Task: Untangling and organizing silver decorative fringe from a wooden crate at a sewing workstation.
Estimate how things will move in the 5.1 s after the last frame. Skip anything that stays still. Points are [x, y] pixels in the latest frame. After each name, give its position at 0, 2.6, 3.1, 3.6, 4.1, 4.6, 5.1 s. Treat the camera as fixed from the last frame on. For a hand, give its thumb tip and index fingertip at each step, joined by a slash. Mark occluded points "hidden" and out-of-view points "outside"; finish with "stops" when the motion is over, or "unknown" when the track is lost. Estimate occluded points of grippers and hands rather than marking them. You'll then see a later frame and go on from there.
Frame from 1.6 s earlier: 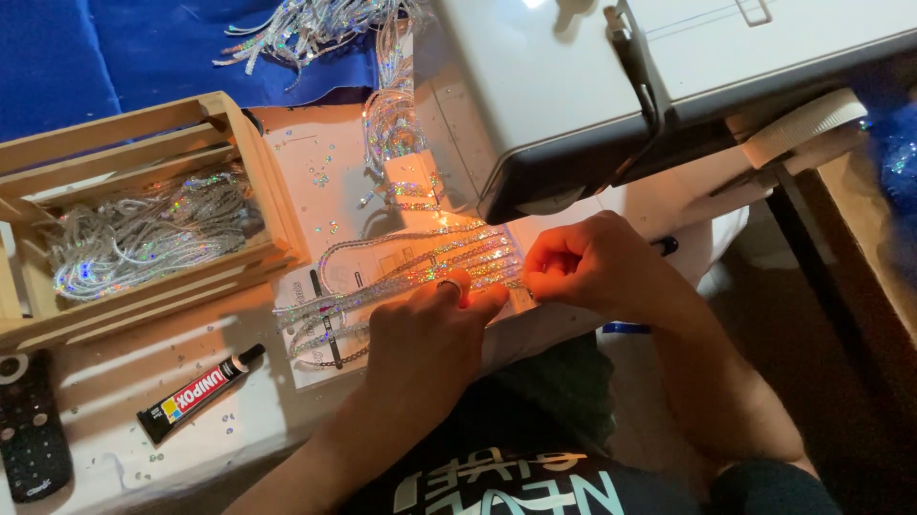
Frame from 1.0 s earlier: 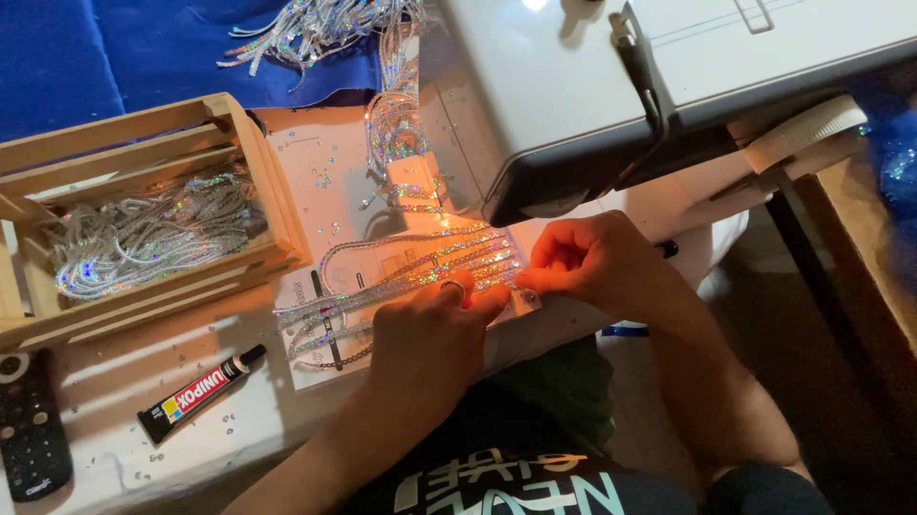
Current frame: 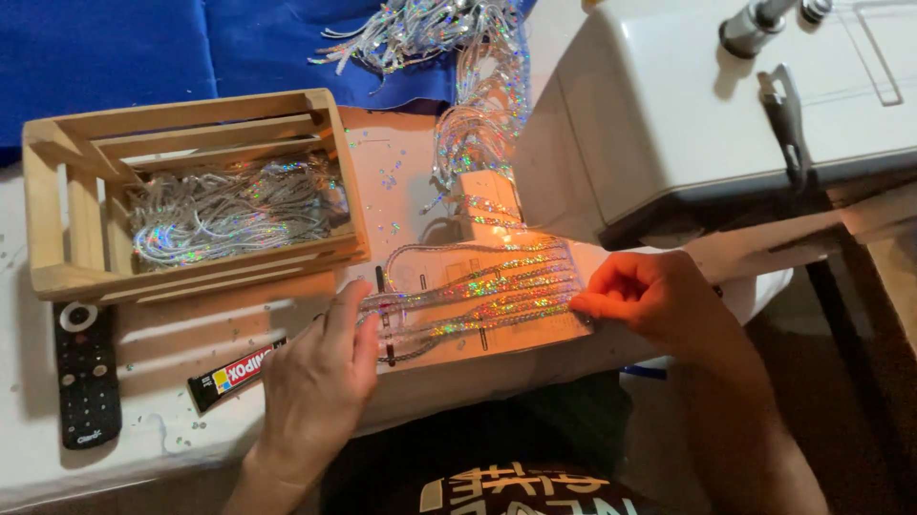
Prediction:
silver sequin strand: hidden [233, 182] [400, 343] [452, 442] [513, 412] [546, 393] [570, 326]
left hand: [371, 322]/[363, 286] [214, 178]/[226, 183] [368, 334]/[371, 330] outside/[434, 444] [547, 419]/[543, 426] [570, 401]/[566, 407] [575, 332]/[578, 328]
right hand: [576, 305]/[600, 311] [765, 255]/[737, 267] [497, 409]/[490, 324] [519, 465]/[507, 464] [565, 427]/[559, 426] [600, 402]/[591, 395] [615, 326]/[618, 327]

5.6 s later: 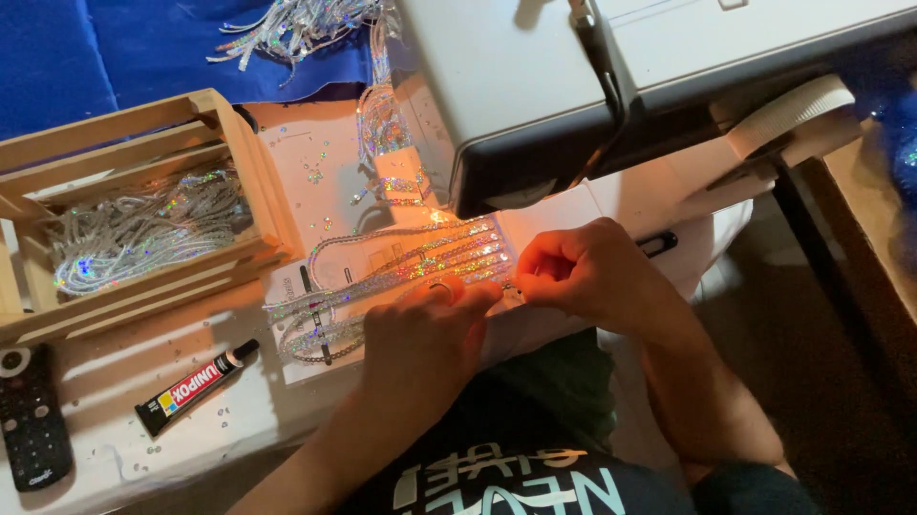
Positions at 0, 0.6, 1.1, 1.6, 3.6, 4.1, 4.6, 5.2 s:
silver sequin strand: [466, 298] [463, 296] [461, 298] [462, 300] [414, 311] stops
silver sequin strand: hidden hidden hidden hidden [203, 209] [153, 204] outside [102, 390]
left hand: [477, 315]/[490, 302] [475, 312]/[494, 303] [473, 311]/[492, 306] [458, 312]/[467, 291] [202, 220]/[212, 219] [152, 197]/[160, 204] outside [127, 316]/[117, 319]
right hand: [525, 286]/[530, 290] [525, 287]/[533, 290] [508, 285]/[531, 289] [501, 288]/[529, 290] unknown

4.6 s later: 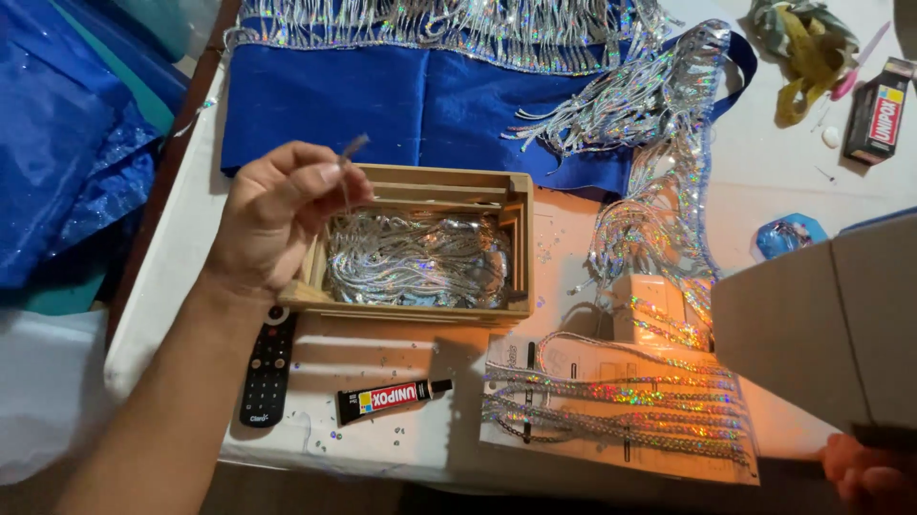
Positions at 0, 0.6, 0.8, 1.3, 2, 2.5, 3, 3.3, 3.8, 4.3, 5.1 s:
silver sequin strand: [344, 179] [486, 446] outside outside [761, 502] [747, 472] [746, 474] [739, 472] [737, 468] [735, 465] [645, 448]
left hand: [338, 173]/[343, 165] [517, 388]/[513, 389] outside outside outside [725, 470]/[745, 473] [724, 473]/[743, 476] [730, 481]/[743, 477] [728, 476]/[743, 476] [726, 471]/[738, 472] [590, 446]/[573, 448]

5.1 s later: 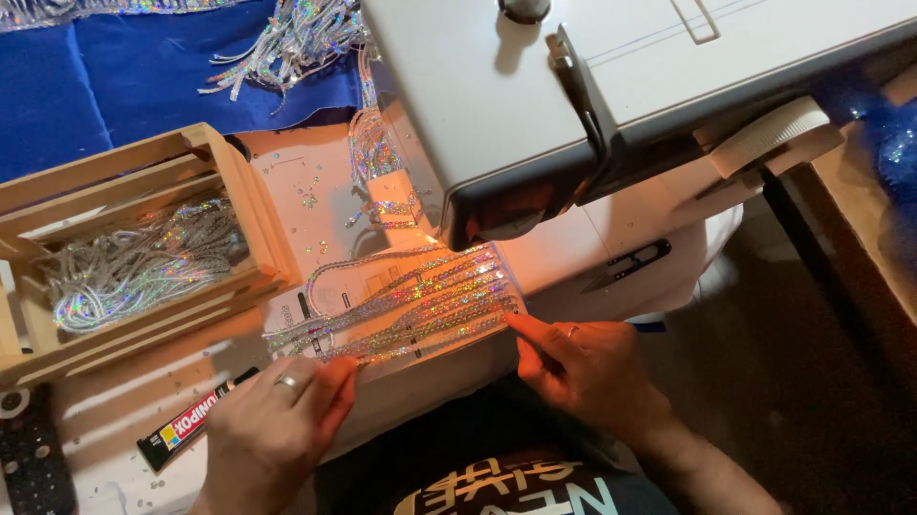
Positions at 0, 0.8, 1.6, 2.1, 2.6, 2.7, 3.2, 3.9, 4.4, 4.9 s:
silver sequin strand: [408, 340] [445, 337] hidden hidden hidden hidden hidden hidden hidden hidden
left hand: [355, 366]/[335, 376] [444, 355]/[435, 365] [500, 340]/[507, 315] [494, 336]/[504, 315] [495, 330]/[505, 317] [498, 328]/[506, 318] [506, 339]/[513, 319] [512, 330]/[518, 317] stops
right hand: [526, 344]/[507, 322] [550, 338]/[545, 327] [518, 312]/[514, 307] [528, 309]/[528, 304] [572, 323]/[567, 312] [557, 322]/[554, 313] [524, 339]/[531, 306] [532, 363]/[544, 357] [550, 351]/[549, 338] [539, 357]/[541, 348]

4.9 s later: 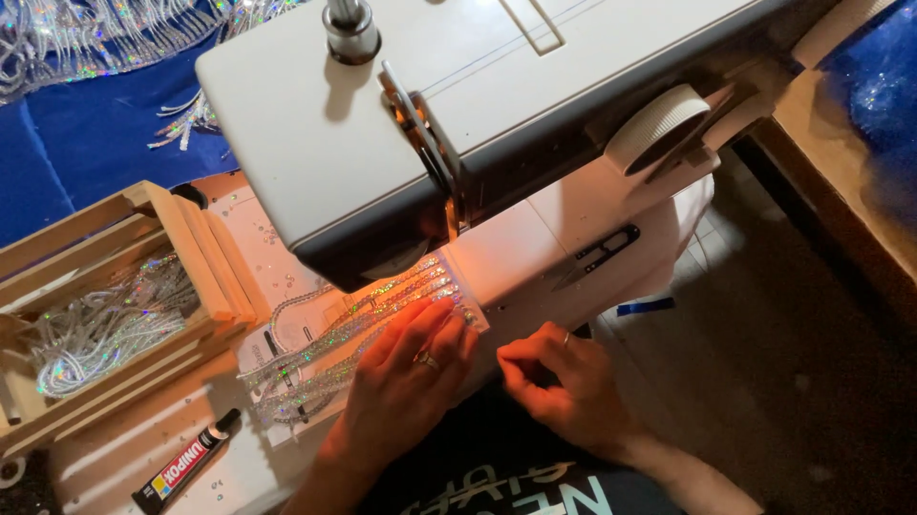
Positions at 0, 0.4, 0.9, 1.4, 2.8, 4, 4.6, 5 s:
silver sequin fringe trim: [384, 305] [384, 305] [385, 303] [383, 305] [429, 316] [385, 299] stops
left hand: [470, 342]/[472, 332] [474, 338]/[475, 329] [470, 350]/[473, 331] [485, 353]/[469, 335] [411, 321]/[443, 277] [459, 366]/[473, 336] [476, 359]/[475, 337] [477, 348]/[478, 342]
right hand: [506, 364]/[504, 357] [505, 360]/[509, 340] [490, 340]/[498, 349] [489, 356]/[488, 343] [477, 358]/[476, 345] [477, 366]/[483, 358] [482, 364]/[488, 394] [489, 389]/[487, 413]

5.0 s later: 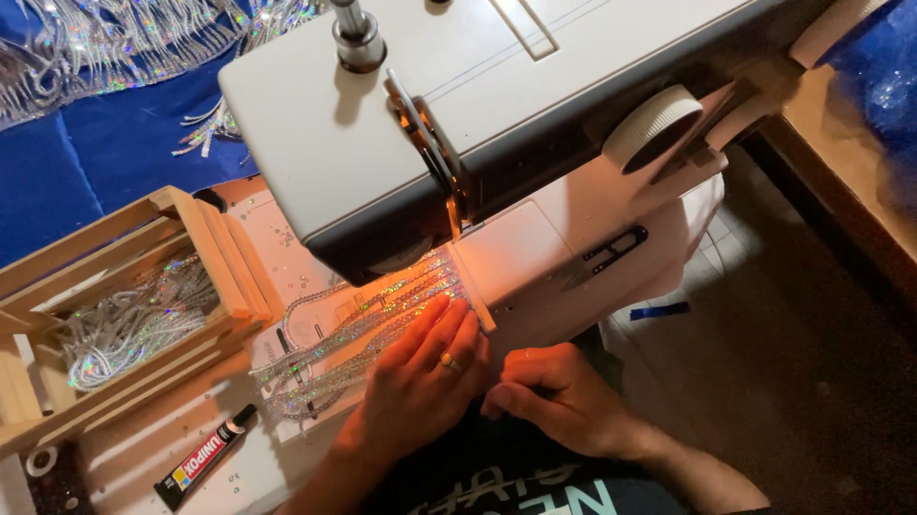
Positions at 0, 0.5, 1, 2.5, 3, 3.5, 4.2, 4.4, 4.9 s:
printed paper leaflet: [367, 343] [367, 343] [367, 343] [343, 398] [292, 400] stops
silver sequin fringe trim: [398, 300] [396, 298] [398, 294] [382, 308] [369, 310] [368, 308] [363, 306] [366, 312] [380, 299]
left hand: [482, 346]/[484, 340] [487, 347]/[480, 334] [457, 324]/[453, 322] [411, 284]/[415, 284] [408, 283]/[409, 282] [392, 288]/[381, 300] [396, 288]/[389, 290] [402, 291]/[395, 288] [449, 321]/[449, 316]
right hand: [495, 386]/[492, 411] [488, 336]/[492, 327] [489, 334]/[489, 325] [446, 466]/[445, 458] [439, 473]/[446, 446] [727, 513]/[695, 466] [473, 366]/[465, 310] [504, 403]/[494, 349] [530, 394]/[505, 356]

